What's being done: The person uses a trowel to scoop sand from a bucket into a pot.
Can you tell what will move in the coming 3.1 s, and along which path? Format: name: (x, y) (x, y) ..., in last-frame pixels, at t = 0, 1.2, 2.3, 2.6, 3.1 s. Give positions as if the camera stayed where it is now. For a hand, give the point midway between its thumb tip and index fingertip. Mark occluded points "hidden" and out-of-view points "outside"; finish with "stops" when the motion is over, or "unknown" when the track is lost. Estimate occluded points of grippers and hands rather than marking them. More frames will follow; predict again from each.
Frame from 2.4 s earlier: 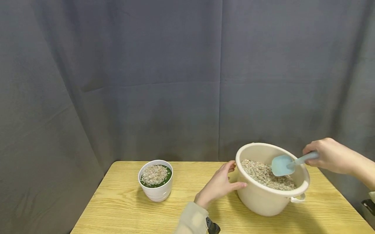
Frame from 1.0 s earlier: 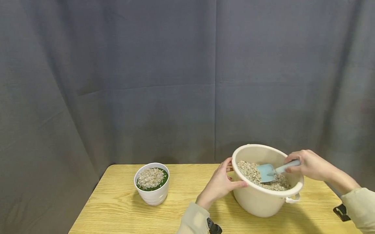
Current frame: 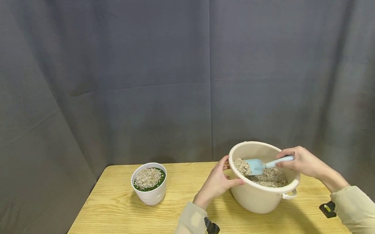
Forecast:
light blue trowel: (265, 166) (273, 165) (273, 162) (267, 161) (246, 158)
left hand: (236, 164) (236, 164) (225, 161) (213, 161) (191, 161)
right hand: (272, 161) (283, 164) (284, 162) (277, 161) (257, 157)

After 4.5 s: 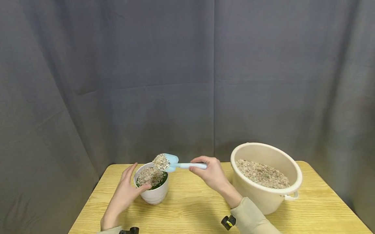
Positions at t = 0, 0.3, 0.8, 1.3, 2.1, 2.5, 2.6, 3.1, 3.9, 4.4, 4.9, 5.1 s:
light blue trowel: (179, 165) (169, 172) (163, 173) (160, 172) (160, 175) (159, 175) (159, 175) (161, 176) (167, 171) (168, 170) (174, 168) (179, 166)
right hand: (191, 164) (180, 168) (173, 169) (171, 171) (170, 173) (169, 175) (169, 175) (173, 175) (178, 172) (181, 171) (186, 168) (191, 165)

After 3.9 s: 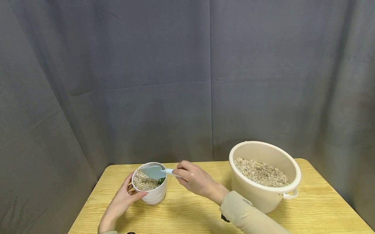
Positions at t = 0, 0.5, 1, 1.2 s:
light blue trowel: (165, 172) (166, 170) (172, 168) (177, 166)
right hand: (176, 172) (179, 171) (184, 168) (189, 165)

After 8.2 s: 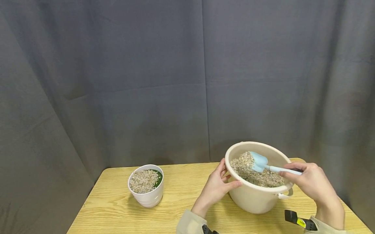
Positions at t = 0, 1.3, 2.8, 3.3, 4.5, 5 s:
light blue trowel: (269, 168) (263, 166) (203, 162) (185, 167) (161, 175) (158, 175)
left hand: (231, 165) (199, 165) (133, 172) (138, 176) (143, 178) (142, 178)
right hand: (275, 168) (267, 166) (212, 163) (194, 166) (171, 173) (170, 175)

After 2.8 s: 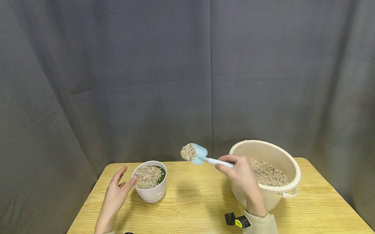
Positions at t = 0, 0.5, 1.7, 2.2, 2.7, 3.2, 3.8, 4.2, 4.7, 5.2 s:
light blue trowel: (207, 160) (188, 164) (164, 172) (161, 172) (161, 170) (161, 168) stops
left hand: (136, 168) (141, 172) (146, 175) stops
right hand: (216, 161) (198, 164) (174, 170) (173, 172) (171, 168) (170, 164) stops

